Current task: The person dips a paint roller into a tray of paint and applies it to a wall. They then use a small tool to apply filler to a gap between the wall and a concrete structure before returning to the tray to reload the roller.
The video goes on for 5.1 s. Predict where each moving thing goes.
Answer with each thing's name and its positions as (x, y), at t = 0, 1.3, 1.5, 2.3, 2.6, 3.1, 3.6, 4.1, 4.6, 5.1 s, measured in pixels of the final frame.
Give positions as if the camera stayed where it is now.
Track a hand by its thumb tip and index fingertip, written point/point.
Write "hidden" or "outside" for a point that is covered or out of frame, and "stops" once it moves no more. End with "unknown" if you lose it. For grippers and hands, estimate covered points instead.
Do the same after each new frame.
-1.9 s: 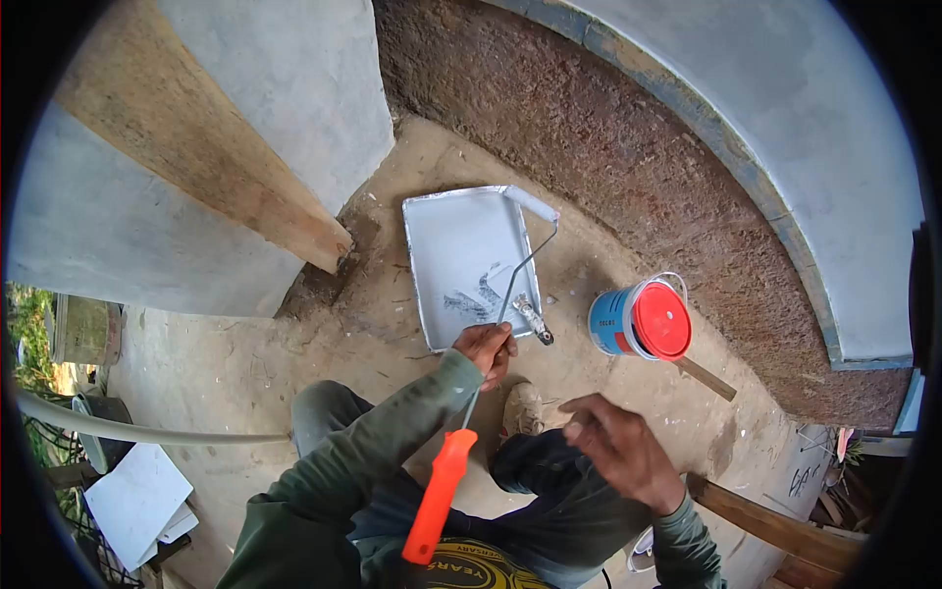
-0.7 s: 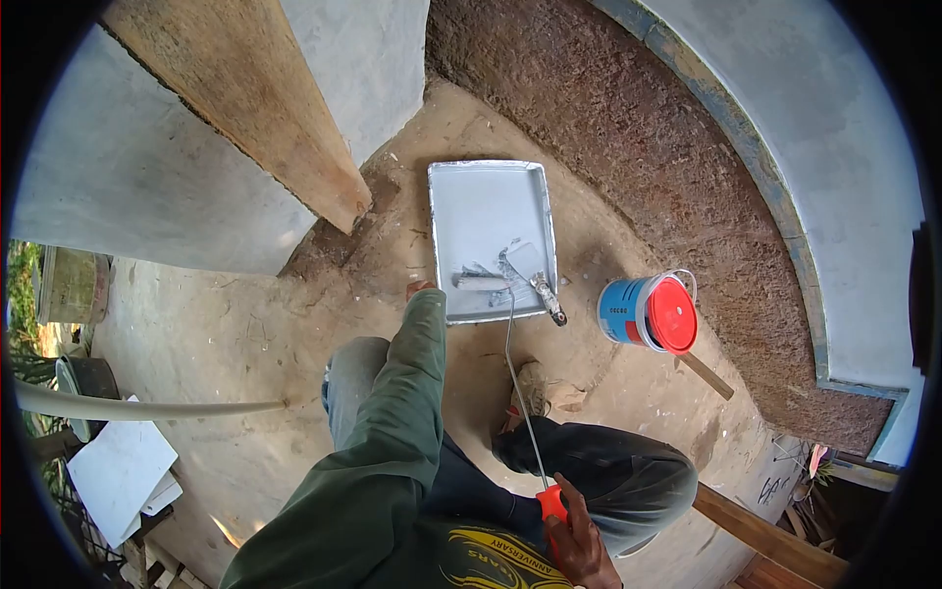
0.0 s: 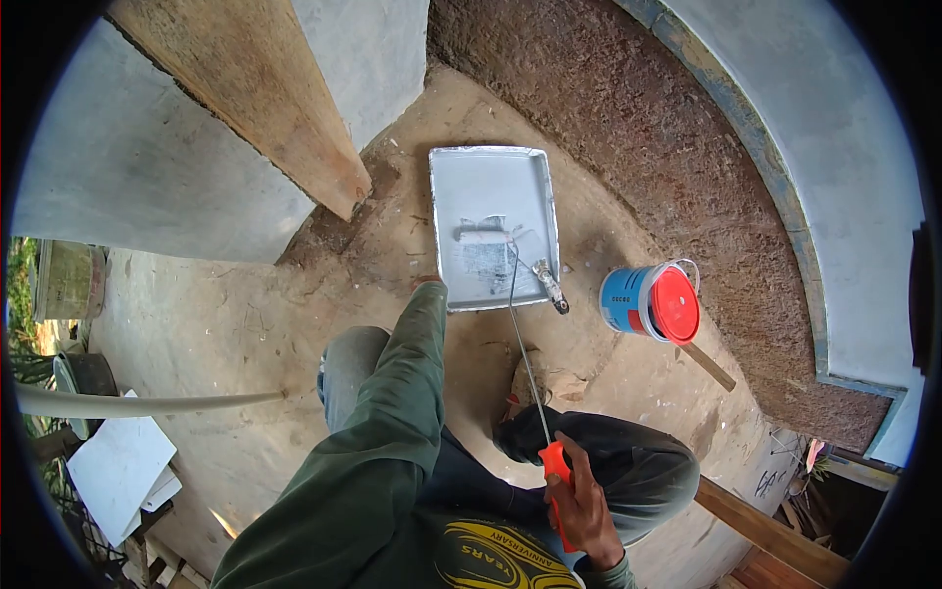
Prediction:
paint roller with orange handle: (528, 371) (521, 371) (523, 388) (524, 372) (528, 368) (520, 376) (530, 400) (527, 376) (524, 349) (529, 352)
left hand: (440, 270)/(438, 276) (437, 268)/(434, 272) (428, 267)/(426, 277) (425, 265)/(428, 270) (427, 266)/(427, 272) (421, 264)/(418, 276) (425, 253)/(431, 267) (425, 265)/(427, 271) (421, 257)/(426, 273) (416, 250)/(411, 269)
right hand: (555, 480)/(561, 447) (544, 474)/(548, 444) (549, 500)/(550, 477) (552, 475)/(548, 465) (557, 472)/(555, 446) (546, 483)/(544, 460) (561, 511)/(560, 507) (554, 483)/(553, 459) (545, 457)/(545, 442) (550, 452)/(550, 429)

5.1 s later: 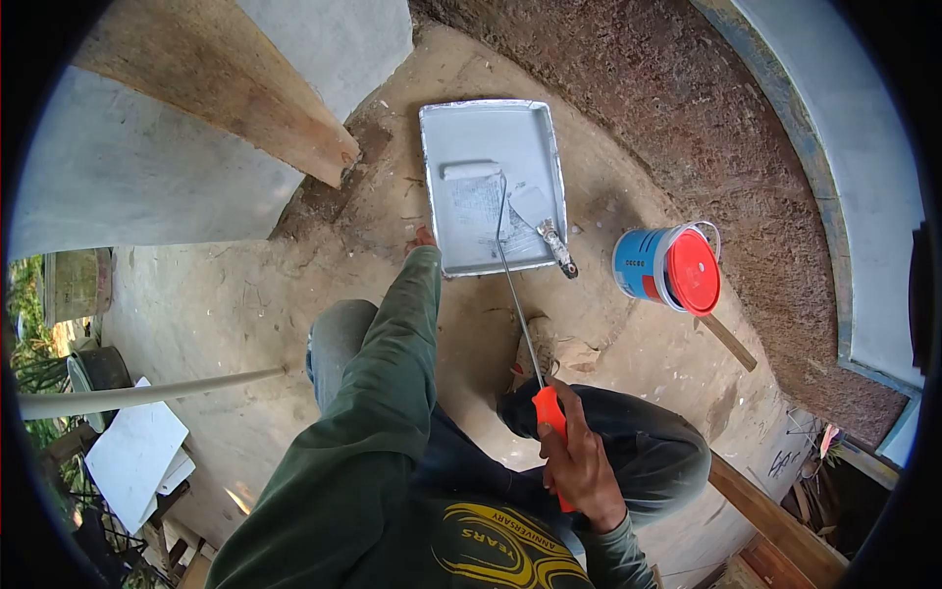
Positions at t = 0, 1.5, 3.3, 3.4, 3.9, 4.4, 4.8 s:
paint roller with orange handle: (523, 324) (548, 390) hidden hidden hidden hidden hidden
left hand: (417, 214)/(414, 234) (324, 466)/(343, 468) unknown
right hand: (543, 439)/(546, 412) (568, 496)/(564, 461) unknown

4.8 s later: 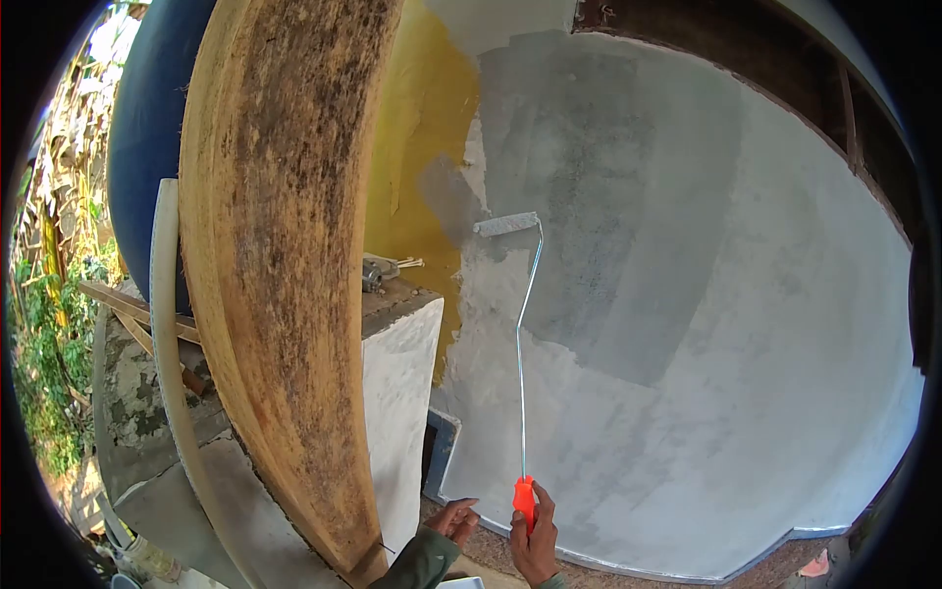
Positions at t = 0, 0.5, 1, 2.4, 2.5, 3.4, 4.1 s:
paint roller with orange handle: (521, 375) (512, 372) (493, 347) (465, 251) (463, 235) (478, 235) (503, 365)
left hand: (475, 521)/(473, 500) (483, 503)/(477, 477) (458, 502)/(447, 470) (372, 571)/(367, 527) (373, 572)/(368, 528) (459, 508)/(456, 480) (511, 466)/(505, 449)
right hand: (519, 511)/(538, 483) (506, 501)/(525, 474) (479, 469)/(494, 442) (451, 371)/(470, 339) (450, 355)/(468, 322) (472, 350)/(491, 315) (498, 495)/(518, 466)

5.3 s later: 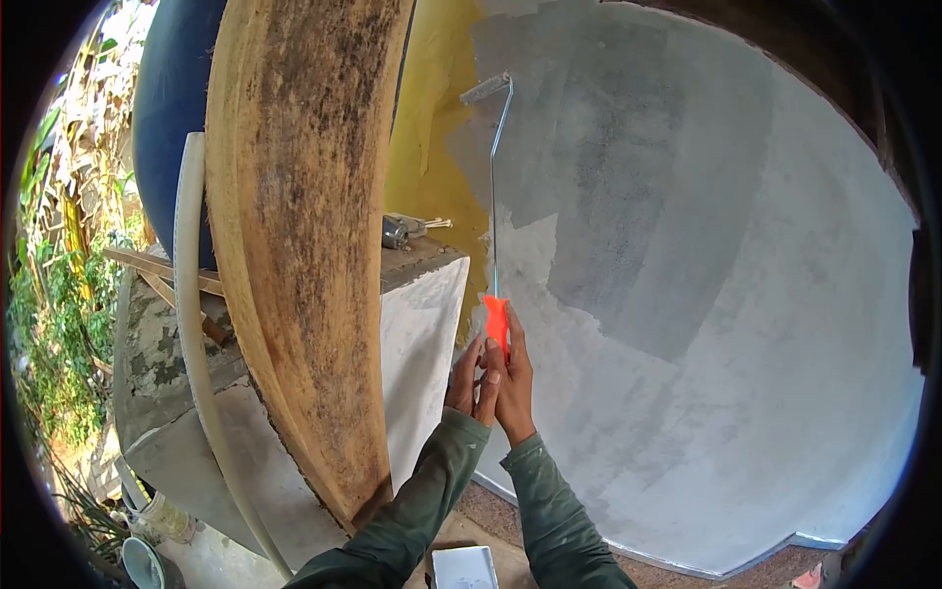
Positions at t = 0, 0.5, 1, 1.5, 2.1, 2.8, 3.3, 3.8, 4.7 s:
paint roller with orange handle: (493, 221) (461, 122) (491, 201) (532, 317) (552, 376) (529, 267) (504, 145) (537, 242) (573, 357)
left hand: (497, 376)/(479, 340) (450, 397)/(434, 359) (455, 410)/(442, 376) (505, 428)/(494, 397) (545, 489)/(541, 465) (479, 444)/(479, 417) (454, 441)/(450, 413) (462, 442)/(468, 420) (544, 471)/(549, 447)
right hand: (494, 343)/(511, 306) (458, 214)/(476, 183) (494, 309)/(509, 273) (531, 440)/(546, 410) (538, 513)/(556, 486) (511, 401)/(531, 369) (496, 242)/(514, 213) (531, 372)/(549, 337) (554, 487)/(572, 459)

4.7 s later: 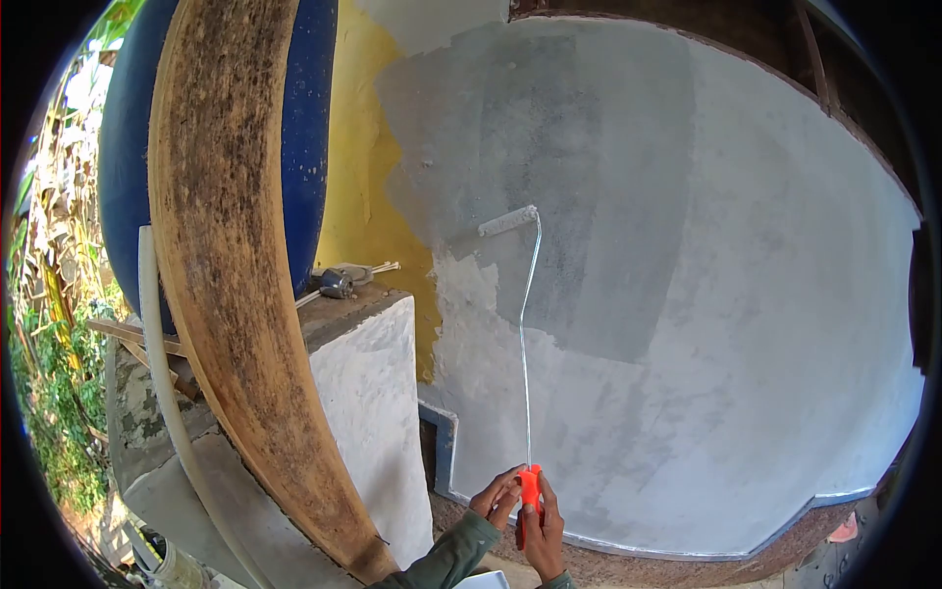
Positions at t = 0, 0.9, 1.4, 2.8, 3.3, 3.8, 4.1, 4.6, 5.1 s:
paint roller with orange handle: (525, 375) (447, 181) (479, 247) (453, 195) (469, 226) (530, 347) (551, 416) (543, 434) (519, 452)
left hand: (516, 489)/(518, 465) (437, 431)/(443, 402) (470, 334)/(479, 323) (451, 267)/(458, 269) (471, 309)/(482, 304) (543, 472)/(549, 460) (479, 439)/(484, 417) (399, 480)/(385, 446) (378, 261)/(371, 252)
right hand: (527, 504)/(542, 474) (456, 277)/(471, 245) (486, 366)/(500, 330) (450, 297)/(464, 263) (472, 336)/(483, 301) (564, 494)/(576, 463) (584, 548)/(589, 522) (588, 547)/(587, 523) (584, 569)/(580, 551)

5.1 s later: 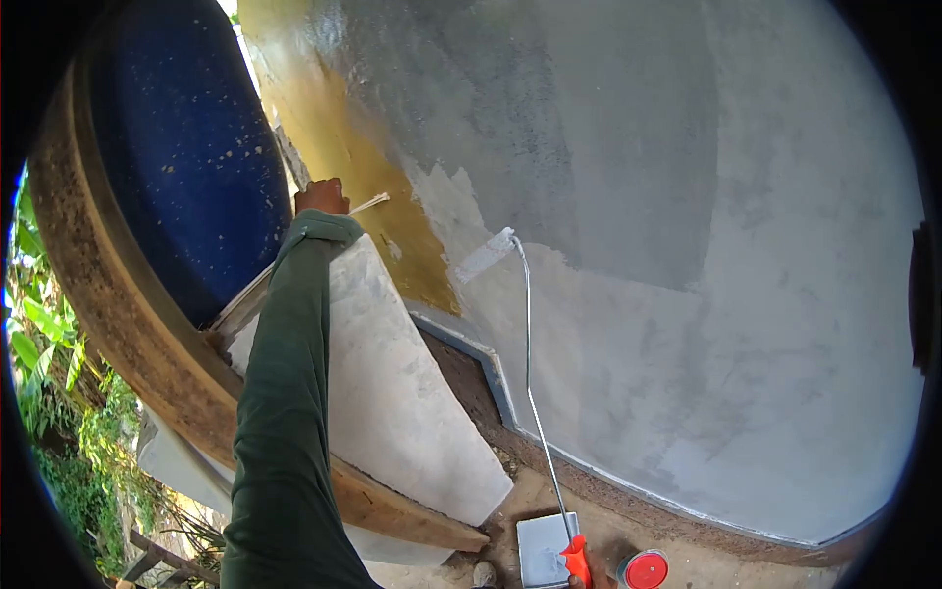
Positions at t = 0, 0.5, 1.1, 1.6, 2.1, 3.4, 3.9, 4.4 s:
paint roller with orange handle: (533, 408) (515, 417) (508, 423) (516, 419) (519, 422) (546, 430) (531, 415) (468, 368)
thin pale stick: (353, 211) (356, 210) (351, 203) (357, 202) (318, 181) (308, 225) stops
left hand: (343, 202)/(337, 195) (349, 212)/(353, 197) (345, 206)/(351, 199) (359, 205)/(364, 204) (340, 200)/(336, 195) (570, 453)/(577, 455) (456, 363)/(456, 355) (426, 352)/(431, 341)
right hand: (575, 577)/(585, 549) (563, 576)/(570, 552) (565, 574)/(569, 551) (580, 562)/(582, 538) (591, 547)/(590, 527) (597, 515)/(594, 484) (578, 504)/(575, 471) (500, 439)/(500, 413)

